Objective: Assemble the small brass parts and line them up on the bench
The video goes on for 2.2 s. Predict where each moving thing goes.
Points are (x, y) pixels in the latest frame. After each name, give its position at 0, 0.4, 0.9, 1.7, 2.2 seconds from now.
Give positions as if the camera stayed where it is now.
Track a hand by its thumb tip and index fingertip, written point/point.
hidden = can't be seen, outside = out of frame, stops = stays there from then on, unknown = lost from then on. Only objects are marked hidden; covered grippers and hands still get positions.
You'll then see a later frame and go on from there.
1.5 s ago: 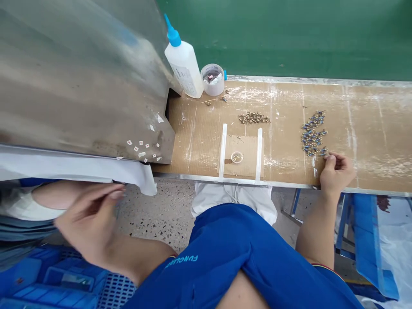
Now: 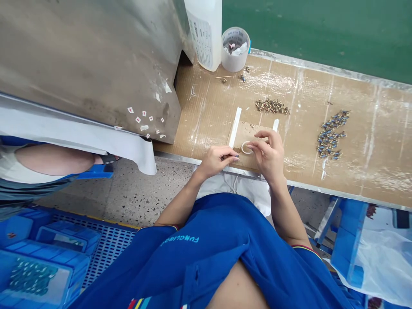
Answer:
thin applicator pick: (250, 144) (256, 146) (247, 156) (244, 157) (244, 158)
right hand: (250, 144)/(247, 147) (260, 145)/(256, 149) (253, 151)/(249, 154) (249, 153)/(245, 157) (248, 156)/(245, 160)

